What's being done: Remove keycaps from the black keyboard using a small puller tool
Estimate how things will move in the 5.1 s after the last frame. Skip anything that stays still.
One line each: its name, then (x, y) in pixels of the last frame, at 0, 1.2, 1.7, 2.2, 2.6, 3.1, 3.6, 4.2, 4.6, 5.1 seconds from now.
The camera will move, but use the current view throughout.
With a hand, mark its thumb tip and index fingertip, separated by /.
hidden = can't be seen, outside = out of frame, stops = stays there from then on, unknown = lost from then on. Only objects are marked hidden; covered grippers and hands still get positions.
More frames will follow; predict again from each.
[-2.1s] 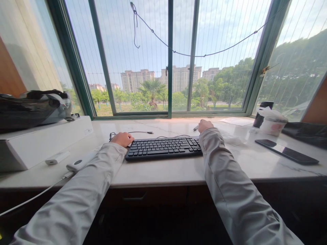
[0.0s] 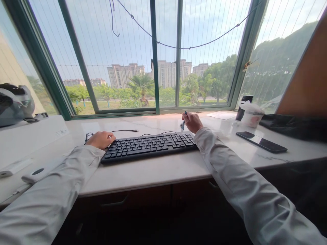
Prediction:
small blue brush: (184, 121) (182, 126) (187, 126) (194, 125) (191, 121) (186, 125) (187, 128) (185, 129) (191, 122) (184, 128)
right hand: (183, 114)/(183, 121) (180, 120)/(181, 127) (186, 121)/(185, 127) (191, 121)/(192, 125) (190, 116)/(190, 122) (184, 120)/(185, 126) (184, 125)/(186, 130) (181, 123)/(184, 129) (189, 119)/(189, 125) (181, 124)/(182, 129)

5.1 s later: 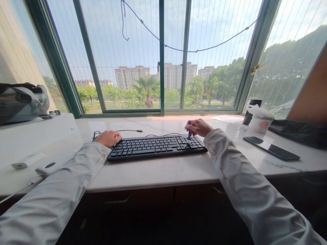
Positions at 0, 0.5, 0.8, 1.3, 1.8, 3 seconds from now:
small blue brush: (190, 131) (196, 129) (192, 128) (196, 128) (193, 129) (195, 127)
right hand: (187, 127)/(187, 132) (193, 124)/(193, 130) (190, 123)/(189, 129) (194, 123)/(194, 128) (191, 123)/(190, 128) (193, 122)/(194, 127)

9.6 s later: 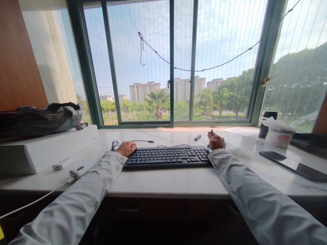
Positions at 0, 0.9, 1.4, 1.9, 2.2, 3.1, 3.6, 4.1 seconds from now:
small blue brush: (211, 139) (208, 138) (211, 138) (205, 142) (211, 140) (202, 145) (208, 144) (207, 140)
right hand: (209, 131)/(207, 134) (206, 131)/(204, 137) (210, 131)/(208, 135) (200, 136)/(203, 142) (206, 130)/(209, 138) (197, 140)/(200, 145) (198, 137)/(205, 144) (203, 132)/(206, 140)

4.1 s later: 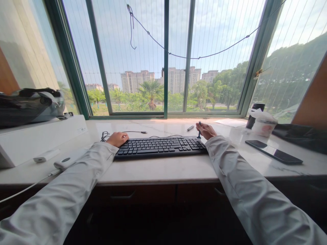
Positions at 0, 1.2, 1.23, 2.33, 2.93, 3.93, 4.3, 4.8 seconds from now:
small blue brush: (199, 131) (196, 133) (196, 133) hidden (192, 132) (193, 137) (193, 132) (197, 131)

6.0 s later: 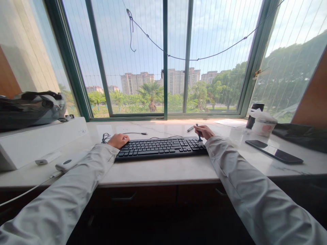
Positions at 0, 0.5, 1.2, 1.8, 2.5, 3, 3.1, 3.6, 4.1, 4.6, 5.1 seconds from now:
small blue brush: (199, 133) (197, 132) (201, 133) (199, 130) (189, 133) (193, 130) (190, 130) (191, 129) (191, 132) (186, 133) (195, 131)
right hand: (192, 125)/(199, 133) (192, 125)/(196, 134) (194, 125)/(201, 133) (196, 123)/(198, 133) (186, 130)/(184, 134) (191, 125)/(189, 130) (189, 125)/(186, 131) (191, 125)/(188, 130) (190, 129)/(187, 133) (184, 129)/(182, 134) (195, 127)/(192, 132)

